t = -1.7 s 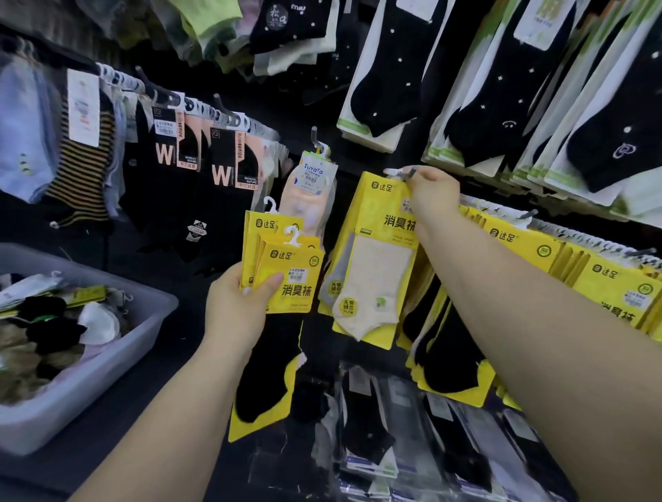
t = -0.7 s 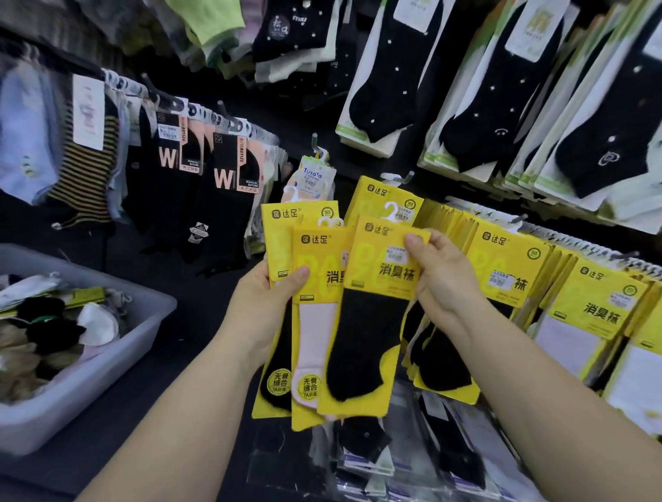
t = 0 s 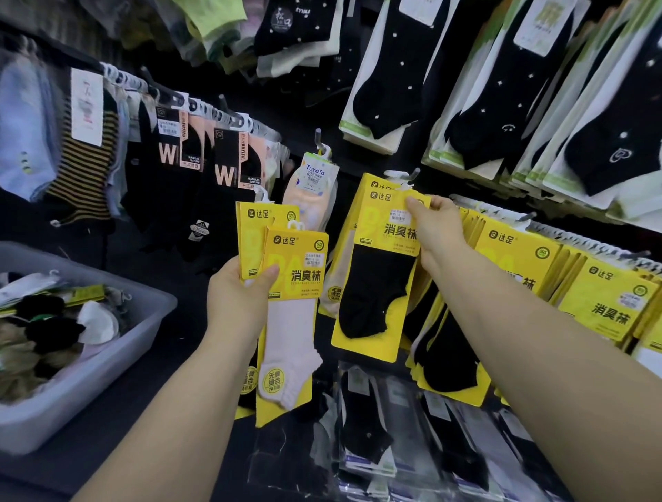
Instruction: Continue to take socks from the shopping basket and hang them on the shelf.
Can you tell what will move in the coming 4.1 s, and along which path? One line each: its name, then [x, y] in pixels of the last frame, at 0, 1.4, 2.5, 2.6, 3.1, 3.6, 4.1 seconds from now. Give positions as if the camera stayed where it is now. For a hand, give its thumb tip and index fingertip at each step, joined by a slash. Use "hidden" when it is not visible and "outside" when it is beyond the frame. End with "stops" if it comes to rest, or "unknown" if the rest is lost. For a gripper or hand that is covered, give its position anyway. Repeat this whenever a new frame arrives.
plain black socks on yellow card: [380, 274] outside stops
pale pink socks on yellow card: [290, 326] [320, 343] [330, 375] [329, 372] [340, 326] [369, 332] [363, 355]
black butterfly socks on yellow card: [249, 367] [266, 362] [269, 384] [269, 383] [267, 335] [288, 344] [297, 357]
white butterfly socks on yellow card: [259, 223] [279, 234] [284, 251] [281, 246] [267, 237] [291, 236] [297, 239]
left hand: [273, 261]/[277, 259] [303, 280]/[300, 270] [314, 302]/[306, 288] [317, 302]/[305, 284] [287, 278]/[285, 275] [309, 279]/[310, 277] [323, 282]/[323, 274]
right hand: [408, 196]/[415, 198] [387, 183]/[409, 180] [363, 268]/[372, 275] [342, 274]/[364, 266] [381, 246]/[386, 245] [381, 238]/[379, 234] [368, 242]/[372, 241]

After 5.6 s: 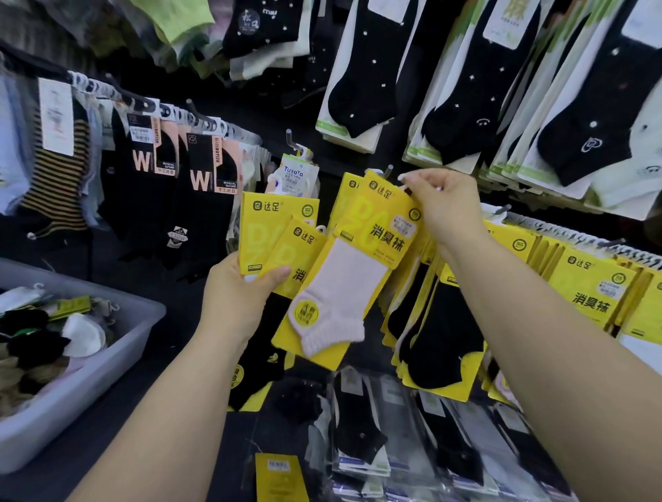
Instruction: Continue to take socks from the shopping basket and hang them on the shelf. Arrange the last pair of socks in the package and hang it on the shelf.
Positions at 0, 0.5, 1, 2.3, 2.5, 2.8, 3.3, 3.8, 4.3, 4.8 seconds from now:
plain black socks on yellow card: [280, 479] [280, 479] [280, 479] [280, 479] [280, 479] [280, 479] [280, 479] [280, 479] outside [292, 491]
pale pink socks on yellow card: [346, 271] [356, 261] [356, 261] hidden hidden hidden hidden hidden hidden hidden
black butterfly socks on yellow card: [271, 316] [268, 319] [284, 318] [357, 257] [357, 257] hidden hidden hidden hidden hidden
white butterfly socks on yellow card: [265, 219] [251, 221] [262, 214] [295, 306] [320, 308] [353, 277] [353, 259] [345, 258] stops
left hand: [287, 263]/[281, 258] [275, 261]/[265, 255] [290, 259]/[282, 249] [293, 259]/[302, 251] [320, 266]/[329, 256] [326, 276]/[312, 246] [332, 301]/[330, 267] [353, 363]/[357, 339] outside [308, 488]/[309, 464]
right hand: [403, 172]/[395, 177] [405, 178]/[400, 169] [326, 220]/[324, 222] [368, 196]/[364, 197] [343, 212]/[340, 215] [400, 191]/[395, 190] [381, 183]/[387, 181] [355, 312]/[360, 297] outside [319, 487]/[309, 485]

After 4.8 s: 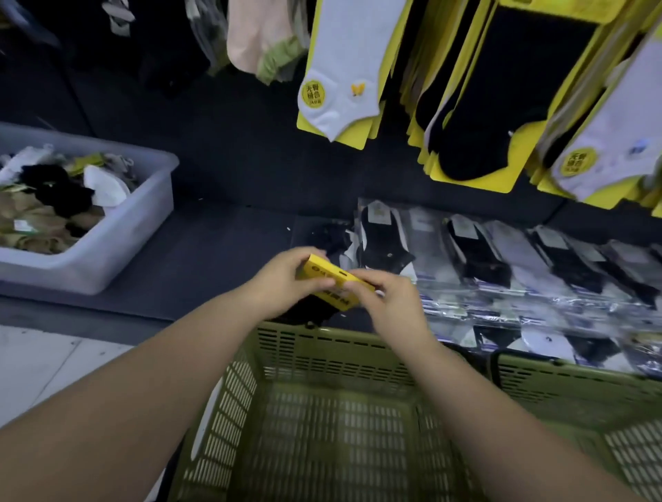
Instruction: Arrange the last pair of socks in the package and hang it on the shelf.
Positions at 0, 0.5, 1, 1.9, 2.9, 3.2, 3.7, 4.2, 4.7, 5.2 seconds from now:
plain black socks on yellow card: [321, 291] [375, 381] [382, 421] [334, 446] [395, 398] [396, 385] [401, 383] [415, 408] [439, 370] [441, 467]
small white plastic hook: hidden [455, 306] [500, 322] [429, 370] [403, 316] [401, 311] hidden hidden hidden hidden
left hand: [332, 284]/[332, 267] [432, 327]/[424, 321] [417, 347]/[413, 348] [453, 393]/[438, 362] [394, 315]/[416, 315] [395, 313]/[408, 313] [395, 319]/[405, 316] [418, 349]/[436, 340] [410, 341]/[432, 325] [411, 351]/[433, 345]
right hand: [343, 282]/[332, 280] [506, 307]/[476, 309] [480, 326]/[460, 308] [431, 367]/[432, 379] [425, 361]/[424, 357] [429, 349]/[428, 350] [427, 353]/[419, 350] [440, 381]/[423, 339] [498, 373]/[523, 342] [447, 381]/[433, 349]

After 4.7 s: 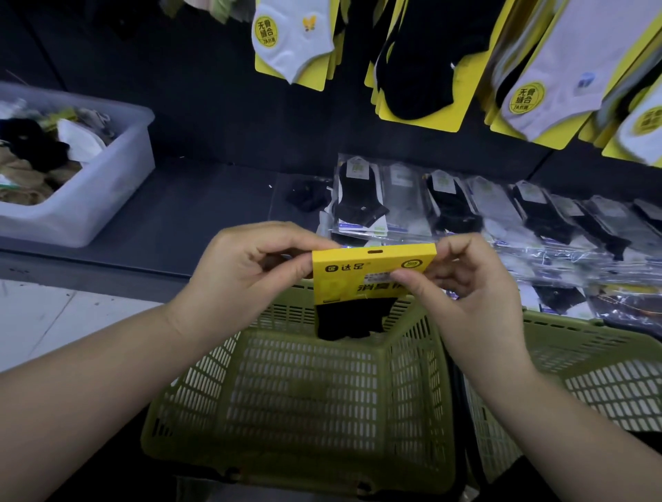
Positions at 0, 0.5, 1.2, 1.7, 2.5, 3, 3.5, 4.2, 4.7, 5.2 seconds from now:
plain black socks on yellow card: [362, 290] [362, 373] [434, 403] [392, 362] [309, 387] [334, 392] [359, 334] [350, 320] [340, 327] [335, 319]
small white plastic hook: hidden hidden hidden hidden [345, 279] [388, 268] [415, 282] [400, 287] [394, 286] [394, 291]
left hand: [328, 260]/[347, 245] [340, 276]/[358, 269] [369, 291]/[387, 293] [305, 304]/[323, 306] [356, 328]/[387, 286] [374, 336]/[419, 283] [373, 294]/[384, 285] [374, 278]/[373, 281] [369, 276]/[356, 284] [370, 276]/[361, 281]
right hand: [398, 282]/[427, 259] [360, 294]/[358, 272] [387, 283]/[399, 263] [386, 339]/[373, 302] [376, 253]/[360, 247] [378, 265]/[381, 276] [416, 272]/[413, 273] [400, 294]/[396, 291] [397, 293]/[392, 267] [398, 297]/[390, 289]

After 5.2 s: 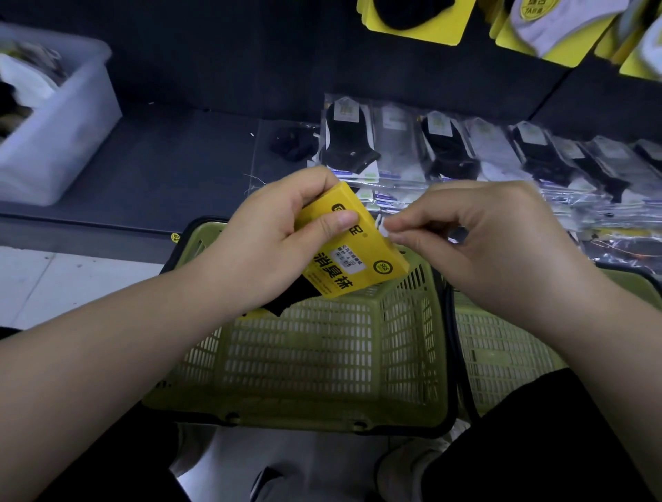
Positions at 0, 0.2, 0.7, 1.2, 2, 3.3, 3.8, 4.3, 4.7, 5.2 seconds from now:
plain black socks on yellow card: [319, 259] [313, 261] [314, 244] [321, 261] [313, 301] [296, 320] [315, 298] [324, 232] outside outside
small white plastic hook: [383, 227] [377, 223] [418, 181] [387, 225] [369, 221] [369, 262] [384, 235] [372, 106] outside outside
left hand: [356, 210]/[347, 218] [350, 206]/[344, 215] [335, 192]/[331, 194] [351, 216]/[345, 216] [362, 225]/[343, 230] [355, 265]/[355, 264] [362, 232]/[372, 221] [362, 148]/[354, 122] outside outside
right hand: [387, 233]/[379, 226] [376, 234]/[373, 233] [435, 171]/[418, 176] [384, 217]/[380, 216] [362, 207]/[361, 209] [355, 261]/[377, 299] [381, 220]/[414, 260] [371, 96]/[366, 116] outside outside

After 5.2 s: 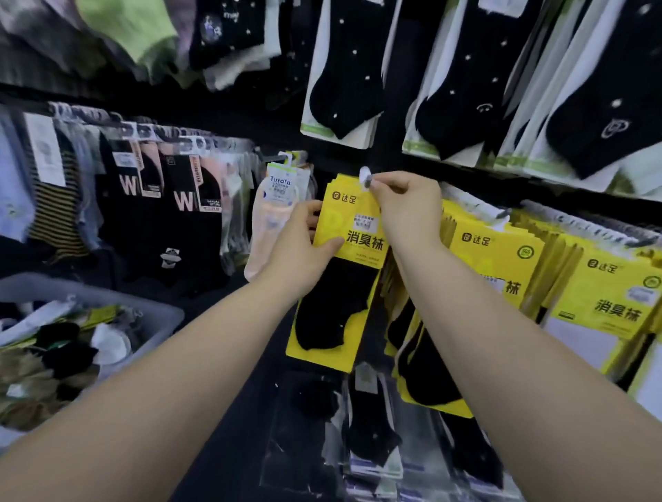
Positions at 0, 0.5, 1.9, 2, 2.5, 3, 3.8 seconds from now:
plain black socks on yellow card: [341, 277] [347, 268] [346, 257] stops
left hand: [343, 235]/[329, 204] [349, 209]/[337, 189] [466, 238]/[442, 209] [466, 240]/[440, 212] [599, 316]/[600, 267] [559, 275]/[532, 224] [644, 325]/outside
right hand: [373, 176]/[362, 178] [371, 202]/[405, 193] [468, 244]/[505, 221] [469, 244]/[496, 224] [619, 319]/[640, 286] [572, 301]/[615, 250] outside

